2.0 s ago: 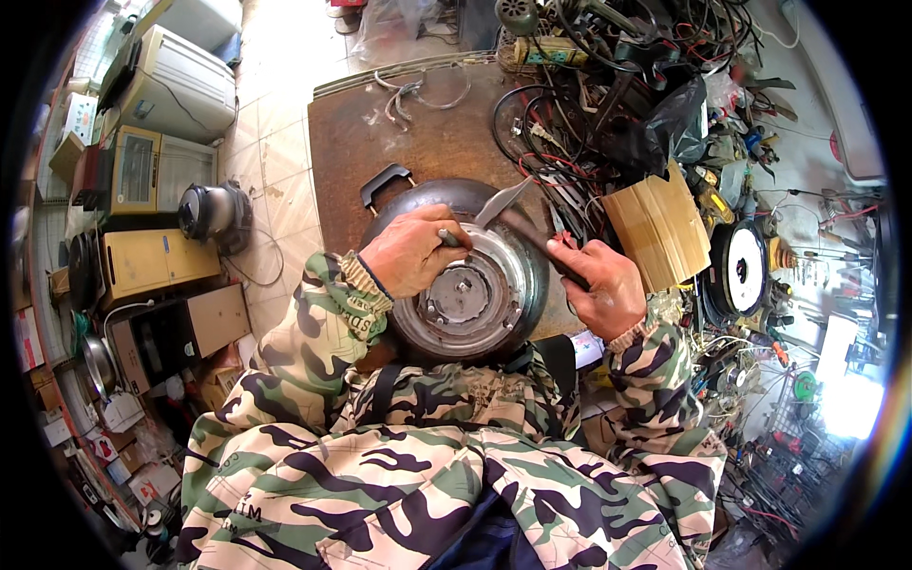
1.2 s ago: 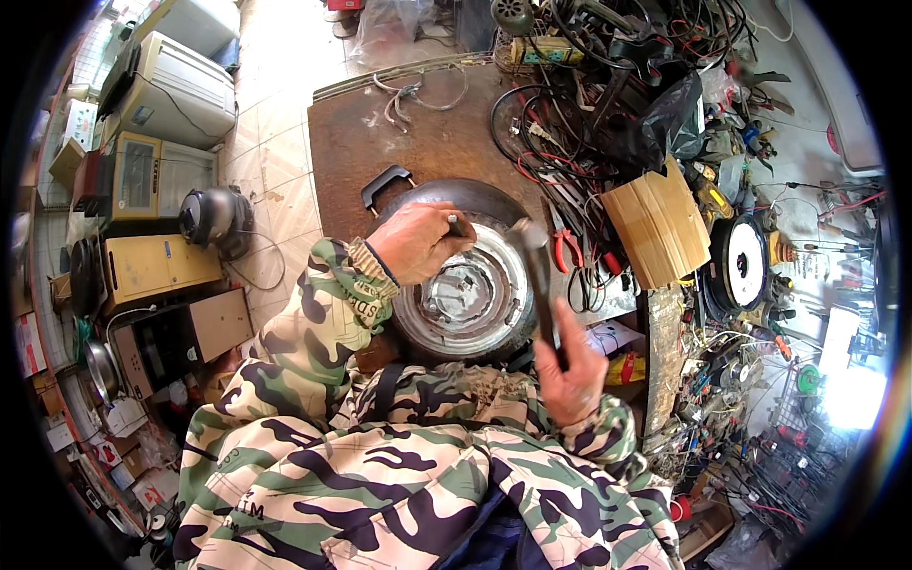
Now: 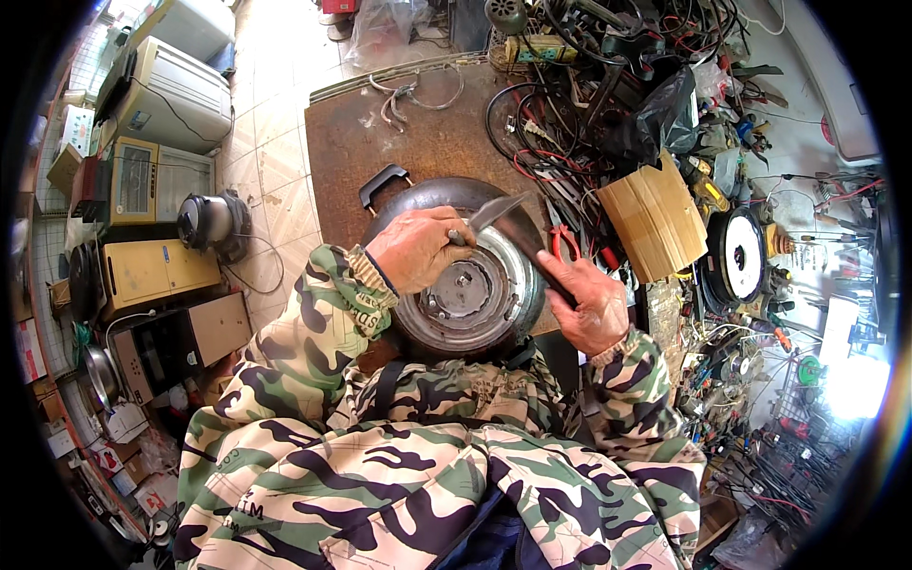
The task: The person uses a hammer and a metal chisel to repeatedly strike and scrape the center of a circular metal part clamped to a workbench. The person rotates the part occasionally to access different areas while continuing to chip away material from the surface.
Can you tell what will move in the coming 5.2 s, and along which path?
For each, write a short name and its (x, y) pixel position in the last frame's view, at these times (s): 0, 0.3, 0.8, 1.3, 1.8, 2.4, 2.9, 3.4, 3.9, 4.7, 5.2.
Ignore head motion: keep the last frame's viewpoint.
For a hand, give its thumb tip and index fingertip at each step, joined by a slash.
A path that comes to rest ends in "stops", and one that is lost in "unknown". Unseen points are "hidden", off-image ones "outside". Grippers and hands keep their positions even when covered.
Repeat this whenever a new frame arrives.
hammer with dark wooden handle: (527, 245) (514, 250) (510, 252) (590, 208) (538, 268) (539, 277) (548, 266) (584, 284) (534, 304) (519, 291) (510, 281)
metal chisel: (459, 238) (451, 258) (448, 275) (446, 250) (447, 254) (451, 276) (450, 282) (425, 247) (381, 274) (411, 292) (411, 279)
left hand: (467, 253)/(466, 244) (461, 267)/(466, 252) (454, 282)/(462, 263) (456, 260)/(460, 247) (458, 264)/(462, 248) (459, 284)/(469, 265) (457, 288)/(471, 269) (439, 250)/(444, 235) (381, 278)/(386, 264) (420, 294)/(418, 275) (419, 281)/(419, 266)
right hand: (552, 297)/(547, 253) (559, 289)/(539, 253) (557, 291)/(535, 257) (586, 274)/(600, 231) (536, 326)/(548, 291) (543, 332)/(555, 290) (563, 321)/(564, 276) (562, 337)/(579, 316) (529, 348)/(536, 330) (523, 340)/(530, 318) (522, 331)/(526, 306)

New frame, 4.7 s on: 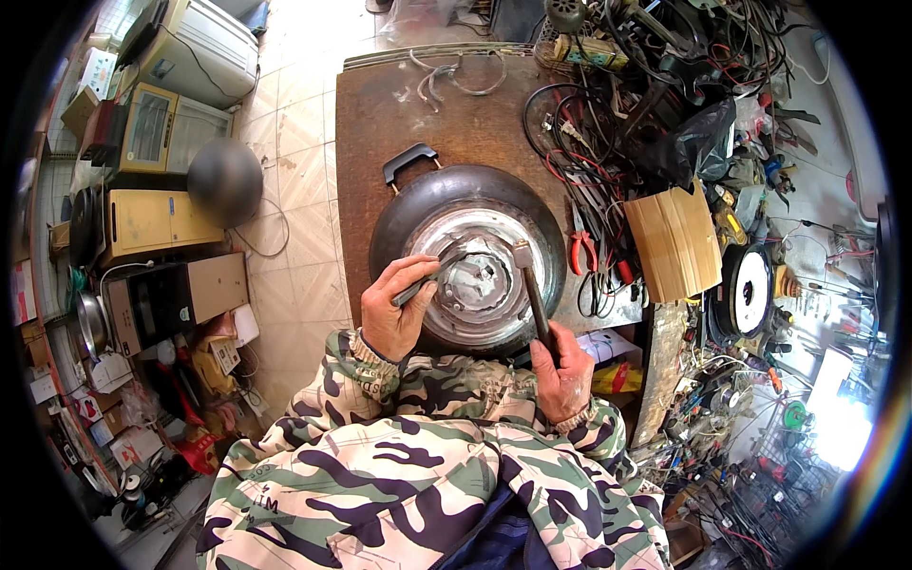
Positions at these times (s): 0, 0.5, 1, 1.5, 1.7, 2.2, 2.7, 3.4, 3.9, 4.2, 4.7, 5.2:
hammer with dark wooden handle: (534, 294) (527, 283) (530, 268) (520, 274) (520, 275) (515, 261) (515, 267) (518, 279) (518, 275) (520, 275) (516, 282) (556, 281)
metal chisel: (426, 281) (427, 267) (435, 274) (437, 273) (438, 274) (439, 274) (439, 274) (439, 272) (456, 248) (456, 245) stops
left hand: (434, 284)/(435, 264) (436, 270)/(438, 254) (449, 274)/(447, 254) (449, 276)/(449, 257) (448, 276)/(448, 257) (449, 275)/(449, 258) (448, 276)/(449, 258) (450, 274)/(451, 256) (463, 252)/(465, 239) stops
right hand: (532, 344)/(541, 322) (533, 335)/(539, 309) (535, 324)/(547, 288) (533, 323)/(540, 286) (534, 324)/(542, 283) (525, 312)/(533, 275) (529, 322)/(540, 280) (532, 333)/(540, 287) (528, 331)/(540, 287) (528, 335)/(542, 288) (526, 338)/(538, 294) (551, 331)/(574, 293)

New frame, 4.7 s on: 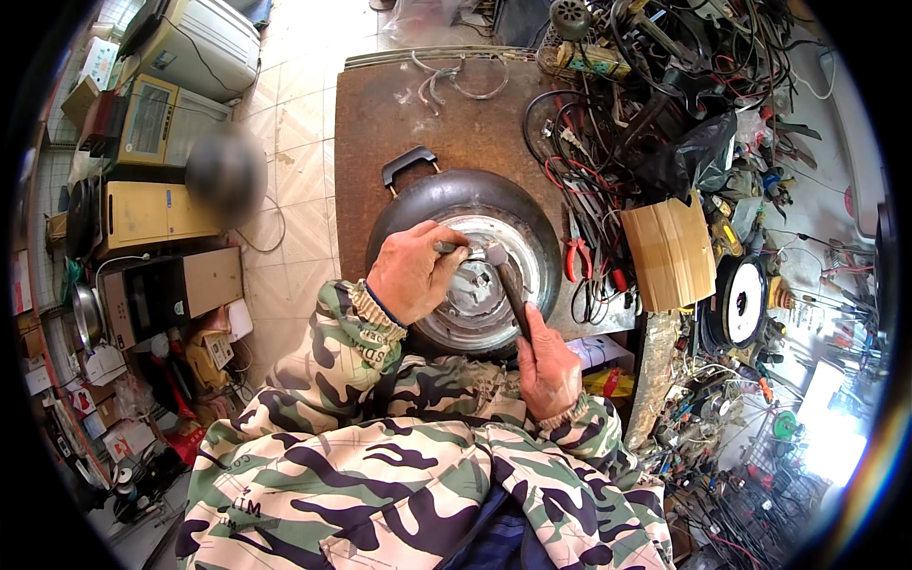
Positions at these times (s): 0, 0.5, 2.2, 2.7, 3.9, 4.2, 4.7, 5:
hammer with dark wooden handle: (510, 288) (550, 289) (523, 297) (540, 292) (477, 256) (466, 254) (548, 214) (557, 244)
metal chisel: (452, 248) (446, 247) (429, 247) (434, 247) (461, 279) (461, 281) (463, 285) (465, 290)
left hand: (460, 252)/(462, 243) (456, 252)/(456, 244) (439, 254)/(438, 245) (447, 251)/(445, 244) (476, 307)/(471, 282) (476, 306)/(468, 281) (466, 300)/(464, 277) (470, 296)/(470, 272)
right hand: (518, 344)/(532, 300) (543, 338)/(567, 301) (530, 337)/(545, 317) (544, 331)/(564, 312) (547, 282)/(498, 252) (537, 287)/(494, 257) (573, 275)/(570, 217) (578, 299)/(582, 249)

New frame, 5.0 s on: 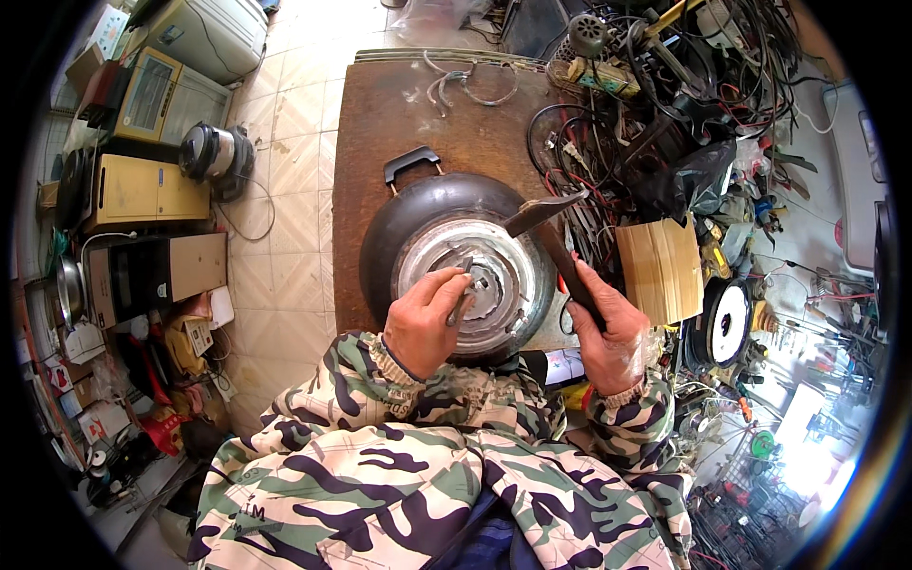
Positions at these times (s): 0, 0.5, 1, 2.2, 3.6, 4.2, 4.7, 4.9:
hammer with dark wooden handle: (557, 254) (559, 250) (533, 278) (535, 293) (545, 233) (550, 241) (523, 252) (609, 216)
metal chisel: (462, 292) (453, 263) (451, 273) (457, 271) (459, 282) (456, 282) (452, 283) (420, 257)
left hand: (466, 299)/(468, 275) (460, 270)/(464, 255) (462, 277)/(466, 259) (468, 276)/(473, 259) (466, 287)/(477, 269) (465, 291)/(474, 271) (458, 288)/(469, 270) (435, 264)/(441, 245)
right hand: (573, 308)/(582, 260) (568, 300)/(578, 255) (542, 326)/(552, 284) (526, 338)/(524, 320) (559, 290)/(551, 244) (570, 285)/(565, 235) (559, 293)/(550, 251) (593, 269)/(611, 229)

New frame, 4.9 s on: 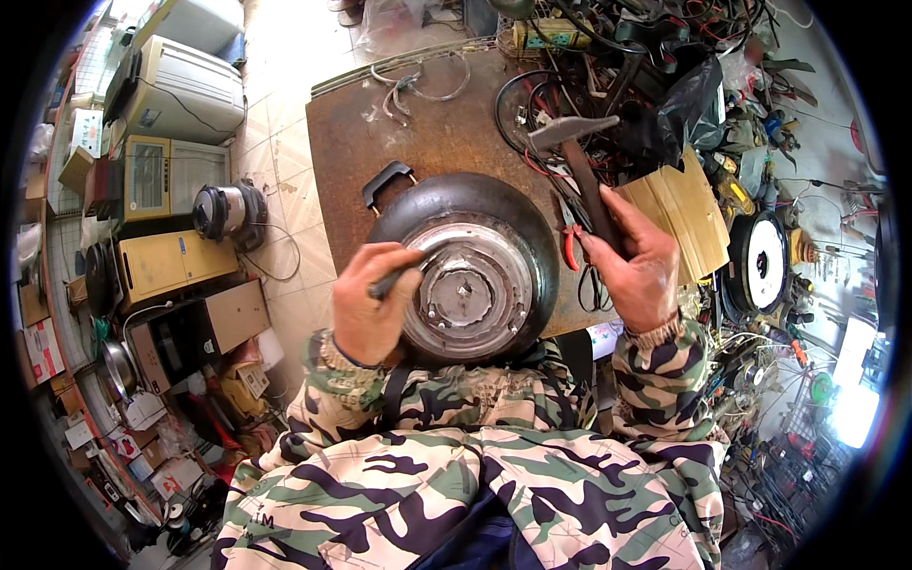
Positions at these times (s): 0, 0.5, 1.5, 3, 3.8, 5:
hammer with dark wooden handle: (587, 182) (553, 249) (593, 210) (538, 327) (490, 322) (482, 317)
metal chisel: (400, 272) (428, 297) (415, 300) (424, 265) (417, 270) (418, 273)
left hand: (417, 276)/(418, 256) (437, 303)/(439, 281) (418, 308)/(419, 284) (430, 280)/(422, 247) (428, 286)/(420, 252) (428, 287)/(420, 255)
right hand: (582, 245)/(594, 196) (558, 304)/(570, 257) (572, 278)/(596, 228) (557, 324)/(560, 308) (525, 326)/(542, 299) (522, 326)/(536, 302)

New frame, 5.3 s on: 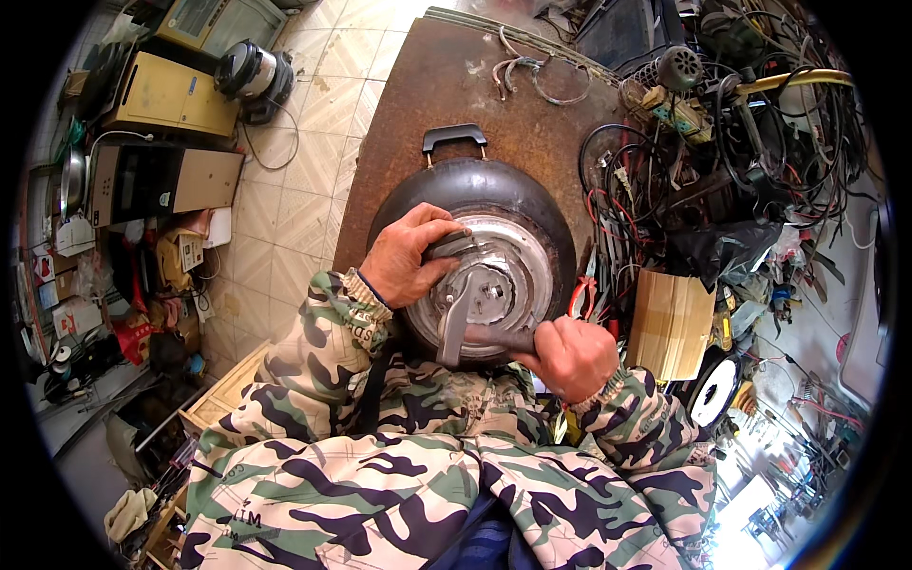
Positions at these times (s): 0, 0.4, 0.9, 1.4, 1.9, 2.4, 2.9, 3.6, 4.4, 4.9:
hammer with dark wooden handle: (487, 335) (490, 329) (478, 350) (490, 321) (488, 326) (523, 309) (530, 273) (531, 286) (503, 320) (494, 339)
metal chisel: (450, 247) (451, 245) (451, 244) (451, 245) (455, 245) (455, 265) (459, 259) (458, 264) (452, 267) (449, 267)
left hand: (452, 266)/(464, 231) (451, 266)/(464, 230) (451, 266)/(466, 229) (452, 265)/(467, 228) (455, 266)/(470, 230) (451, 273)/(466, 246) (444, 277)/(470, 258) (446, 280)/(471, 264) (435, 284)/(465, 265) (433, 286)/(464, 267)
right hand: (517, 357)/(545, 344) (517, 357)/(545, 347) (508, 368)/(539, 359) (508, 359)/(539, 355) (508, 360)/(538, 354) (528, 346)/(546, 342) (546, 317)/(556, 325) (537, 329)/(553, 332) (539, 349)/(559, 342) (535, 358)/(555, 349)

